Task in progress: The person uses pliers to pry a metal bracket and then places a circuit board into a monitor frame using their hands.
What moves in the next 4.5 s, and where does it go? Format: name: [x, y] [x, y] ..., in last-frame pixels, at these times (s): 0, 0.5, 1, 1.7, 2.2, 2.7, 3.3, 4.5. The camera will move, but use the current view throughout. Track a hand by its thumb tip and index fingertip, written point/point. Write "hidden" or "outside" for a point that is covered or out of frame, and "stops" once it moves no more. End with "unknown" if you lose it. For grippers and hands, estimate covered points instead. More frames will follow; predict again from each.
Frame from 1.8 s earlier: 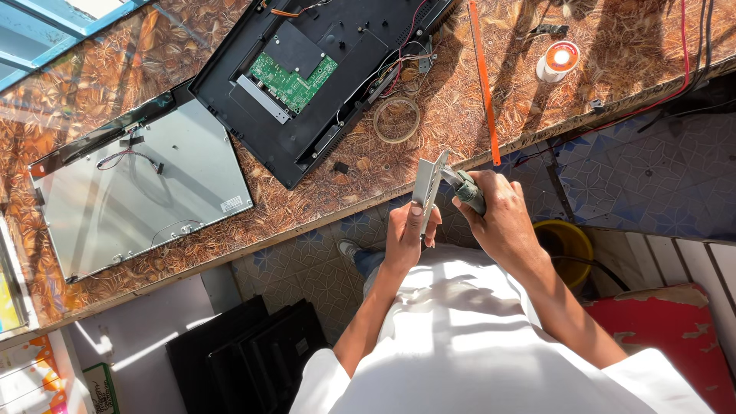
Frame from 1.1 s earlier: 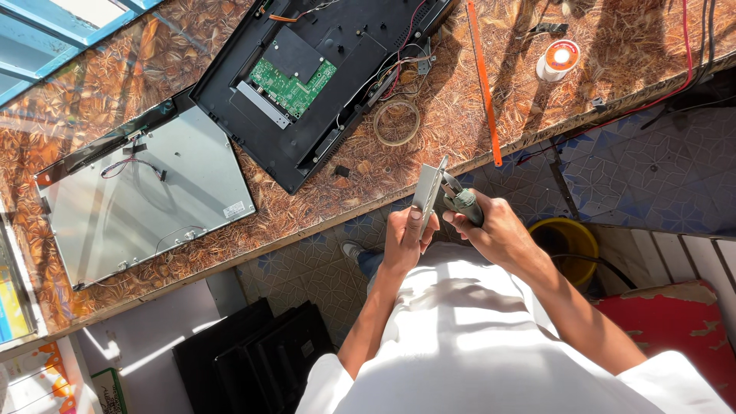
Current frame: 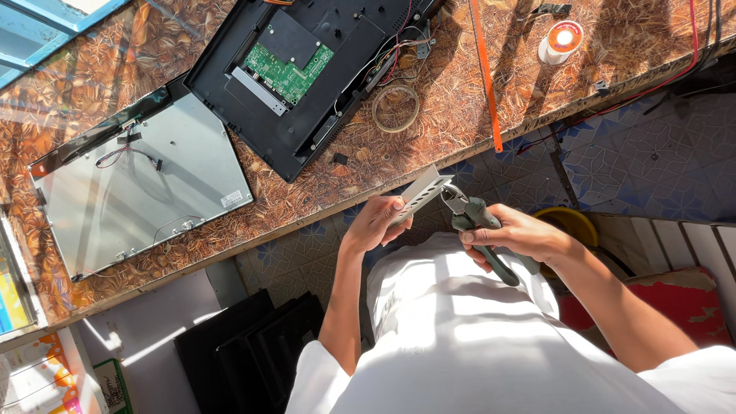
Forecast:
green-handled pliers: [482, 224] [469, 225] [474, 183] [482, 169] [480, 159] [479, 159] [500, 202] [482, 164]
long perforated metal bracket: [415, 200] [411, 203] [417, 184] [416, 189] [418, 194] [418, 195] [414, 206] [424, 192]
left hand: [401, 199]/[408, 228] [395, 196]/[421, 222] [409, 178]/[425, 210] [413, 183]/[419, 200] [424, 191]/[431, 184] [434, 194]/[437, 187] [418, 230]/[421, 217] [440, 204]/[437, 194]
right hand: [456, 238]/[469, 253] [460, 238]/[461, 252] [459, 196]/[476, 204] [501, 184]/[496, 159] [509, 167]/[497, 146] [497, 169]/[491, 159] [486, 231]/[500, 229] [503, 183]/[497, 154]

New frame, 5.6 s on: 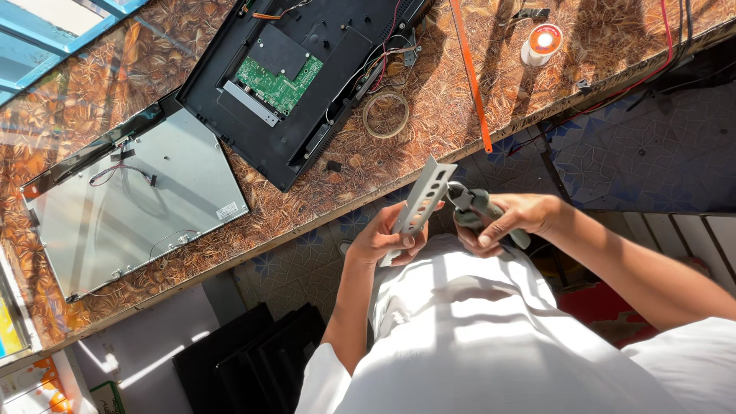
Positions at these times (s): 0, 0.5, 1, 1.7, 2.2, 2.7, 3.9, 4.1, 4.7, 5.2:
green-handled pliers: [481, 210] [489, 163] [480, 188] [517, 210] [503, 196] [502, 171] [493, 153] [497, 167] [490, 173] [493, 179]
long perforated metal bracket: [416, 209] [408, 196] [407, 196] [388, 196] [417, 186] [429, 189] [428, 192] [420, 194] [417, 200] [420, 204]
left hand: [417, 241]/[437, 207] [415, 218]/[423, 202] [416, 213]/[422, 193] [397, 212]/[407, 191] [433, 200]/[438, 175] [441, 210]/[445, 186] [451, 200]/[448, 187] [436, 212]/[437, 195] [429, 216]/[434, 201] [433, 226]/[437, 205]
right hand: [480, 246]/[475, 245] [511, 176]/[500, 150] [470, 217]/[466, 181] [532, 209]/[493, 209] [483, 222]/[475, 216] [498, 187]/[494, 156] [518, 159]/[503, 141] [509, 179]/[495, 162] [509, 190]/[503, 174] [498, 193]/[492, 183]

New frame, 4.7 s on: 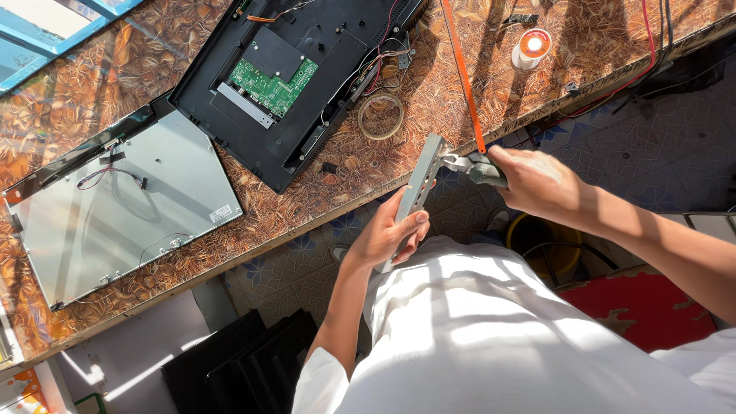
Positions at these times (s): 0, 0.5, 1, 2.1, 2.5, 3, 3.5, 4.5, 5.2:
green-handled pliers: [485, 171] [489, 177] [489, 171] [491, 155] [493, 195] [484, 176] [485, 151] [422, 128] [427, 126]
long perforated metal bracket: [415, 198] [417, 202] [413, 196] [416, 197] [414, 198] [415, 197] [411, 194] [330, 149] [324, 108]
left hand: [427, 213]/[432, 199] [431, 224]/[434, 202] [426, 218]/[427, 209] [436, 212]/[439, 196] [431, 217]/[438, 193] [430, 205]/[438, 178] [427, 200]/[432, 182] [324, 148]/[340, 138] [338, 100]/[334, 103]
right hand: [504, 188]/[498, 173] [494, 191]/[487, 181] [491, 188]/[483, 178] [517, 170]/[507, 140] [482, 226]/[481, 223] [473, 203]/[473, 198] [504, 158]/[497, 144] [434, 140]/[419, 110] [351, 116]/[337, 95]

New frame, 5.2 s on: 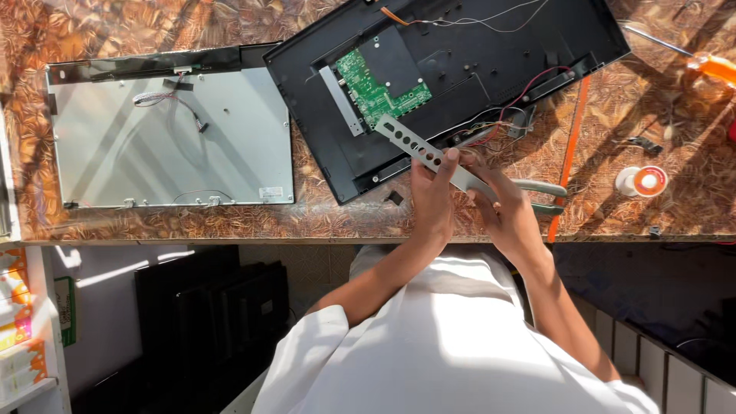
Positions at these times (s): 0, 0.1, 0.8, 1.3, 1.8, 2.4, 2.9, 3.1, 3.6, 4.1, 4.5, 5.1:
long perforated metal bracket: [435, 159] [428, 157] [416, 107] [411, 108] [416, 109] [422, 100] [421, 102] [415, 101] stops
green and black circuit board: [382, 77] [382, 77] [382, 77] [382, 77] [384, 76] [390, 92] [387, 76] [385, 69] [393, 77] [379, 65] stops
left hand: [450, 153]/[442, 150] [440, 156]/[432, 153] [341, 139]/[349, 133] [354, 135]/[362, 131] [363, 86]/[359, 70] [401, 64]/[417, 55] [389, 35]/[398, 22] [386, 32]/[392, 20] [396, 45]/[404, 29] [355, 94]/[360, 93] [363, 133]/[361, 119] [361, 133]/[361, 119]
right hand: [464, 187]/[460, 160] [461, 183]/[453, 163] [468, 76]/[444, 79] [462, 81]/[438, 81] [469, 79]/[441, 78] [481, 72]/[454, 68] [475, 69]/[448, 69] [463, 74]/[441, 70] [458, 84]/[437, 75] [457, 82]/[439, 78] [460, 83]/[441, 77] [463, 77]/[436, 72]

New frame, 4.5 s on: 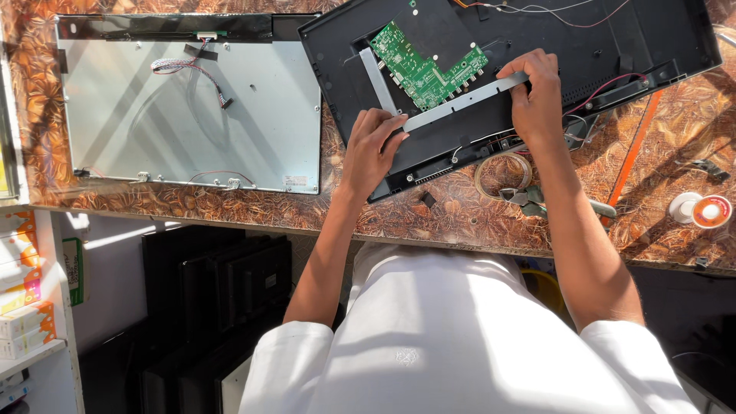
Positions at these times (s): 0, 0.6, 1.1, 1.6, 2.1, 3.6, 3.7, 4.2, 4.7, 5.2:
long perforated metal bracket: [465, 101] [465, 102] [473, 99] [474, 100] [473, 107] [486, 72] [483, 76] [485, 69] [484, 78] [480, 85]
left hand: [407, 133]/[408, 118] [405, 133]/[407, 117] [406, 133]/[407, 119] [407, 135]/[407, 121] [398, 136]/[410, 126] [425, 101]/[425, 102] [427, 110]/[424, 107] [427, 121]/[421, 108] stops
right hand: [522, 86]/[502, 78] [528, 81]/[499, 73] [545, 77]/[528, 56] [552, 74]/[540, 57] [550, 79]/[536, 59] [561, 67]/[563, 39] [559, 66]/[564, 43] [546, 36]/[548, 38] [543, 48]/[534, 54] [543, 63]/[522, 68]

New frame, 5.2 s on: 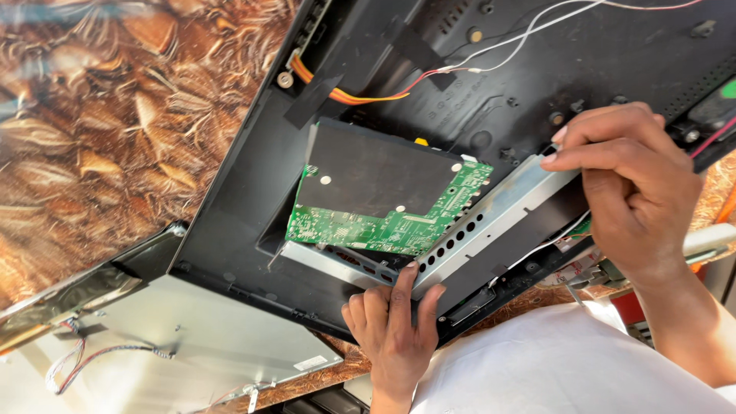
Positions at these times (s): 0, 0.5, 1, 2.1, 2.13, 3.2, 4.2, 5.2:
long perforated metal bracket: [489, 223] [479, 227] [480, 238] [477, 257] stops
green and black circuit board: [385, 190] [385, 190] [385, 190] [376, 187] [376, 190] [381, 200] [383, 206] [384, 207]
left hand: [439, 290]/[411, 266] [442, 285]/[409, 266] [439, 291]/[411, 271] [371, 309]/[338, 300] [371, 309]/[338, 298] [362, 300]/[338, 283] [389, 326]/[370, 307] [407, 322]/[393, 315]
right hand: [584, 136]/[552, 169] [556, 147]/[530, 184] [551, 161]/[522, 195] [389, 152]/[389, 129] [390, 155]/[380, 128] [406, 176]/[376, 137] [408, 178]/[372, 146] [402, 185]/[367, 146]

